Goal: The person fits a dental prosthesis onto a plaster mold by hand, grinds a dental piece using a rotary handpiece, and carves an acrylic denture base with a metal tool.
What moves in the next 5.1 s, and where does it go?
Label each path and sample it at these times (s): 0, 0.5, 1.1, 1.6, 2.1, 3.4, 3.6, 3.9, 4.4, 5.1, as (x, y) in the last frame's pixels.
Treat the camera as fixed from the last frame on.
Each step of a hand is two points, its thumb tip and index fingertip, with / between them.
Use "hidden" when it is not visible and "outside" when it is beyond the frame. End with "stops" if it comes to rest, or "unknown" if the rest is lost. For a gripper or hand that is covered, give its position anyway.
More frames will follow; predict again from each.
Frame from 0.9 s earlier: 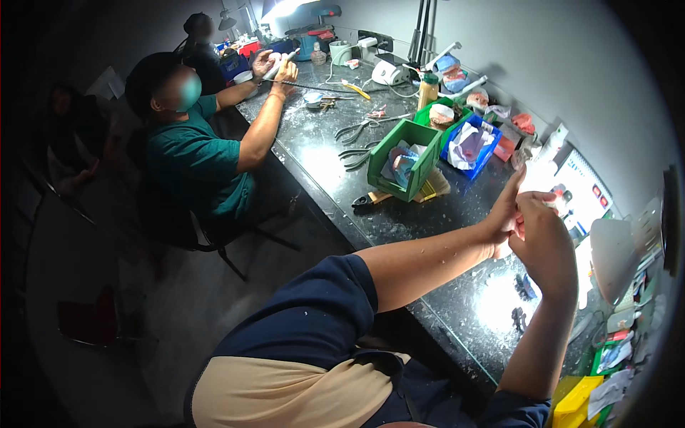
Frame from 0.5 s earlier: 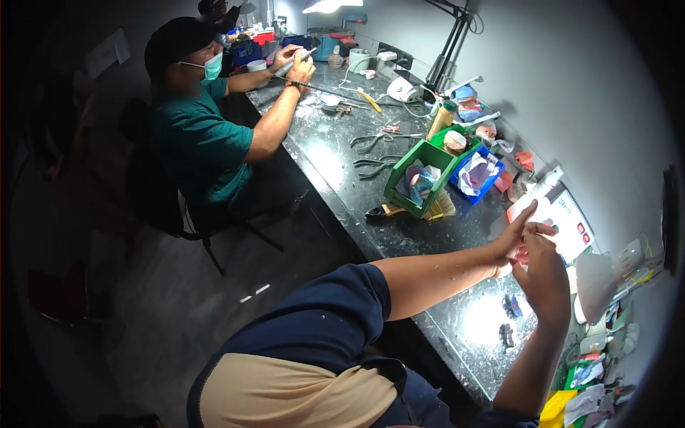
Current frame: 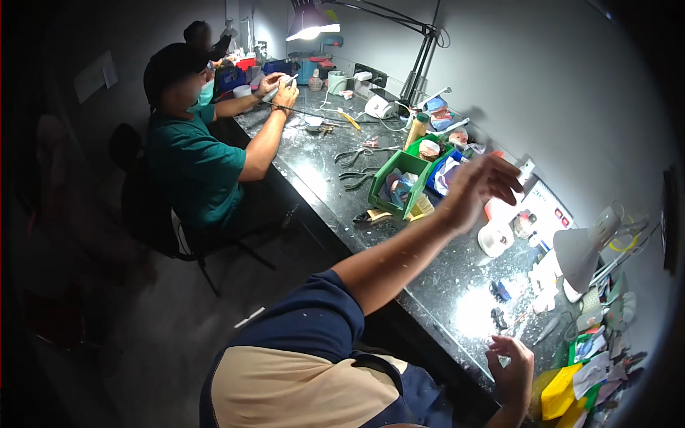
pink acrylic denture base: hidden hidden (285, 77) (270, 83) (264, 80) (506, 279) (506, 281) (509, 285) (507, 287) (515, 270)
left hand: (476, 147)/(507, 170) (272, 91)/(302, 93) (256, 76)/(268, 85) (276, 89)/(258, 75) (276, 78)/(268, 76) (510, 253)/(512, 274) (509, 251)/(511, 271) (516, 255)/(514, 276) (512, 257)/(515, 277) (514, 254)/(517, 264)
right hand: (489, 350)/(496, 336) (468, 365)/(471, 360) (464, 362)/(468, 363) (465, 361)/(467, 363) (462, 359)/(466, 361) (522, 284)/(515, 291) (522, 285)/(516, 289) (525, 287)/(522, 287) (525, 285)/(517, 290) (546, 283)/(543, 285)

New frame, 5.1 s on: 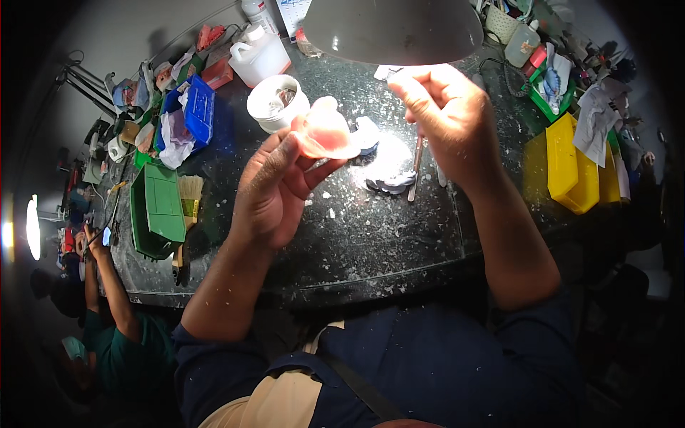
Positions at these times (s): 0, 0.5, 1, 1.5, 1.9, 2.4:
pink acrylic denture base: (324, 131) (320, 123) (316, 130) (319, 141) (324, 152) (322, 163)
metal carving tool: (416, 166) (416, 166) (419, 158) (436, 188) (431, 147) (430, 155)
left hand: (283, 129)/(320, 117) (289, 122)/(312, 109) (272, 115)/(312, 104) (271, 124)/(316, 108) (280, 136)/(329, 121) (270, 143)/(334, 129)
right hand: (398, 86)/(400, 88) (442, 147)/(445, 128) (438, 146)/(431, 140) (407, 157)/(413, 138) (420, 143)/(420, 121) (410, 161)/(409, 142)

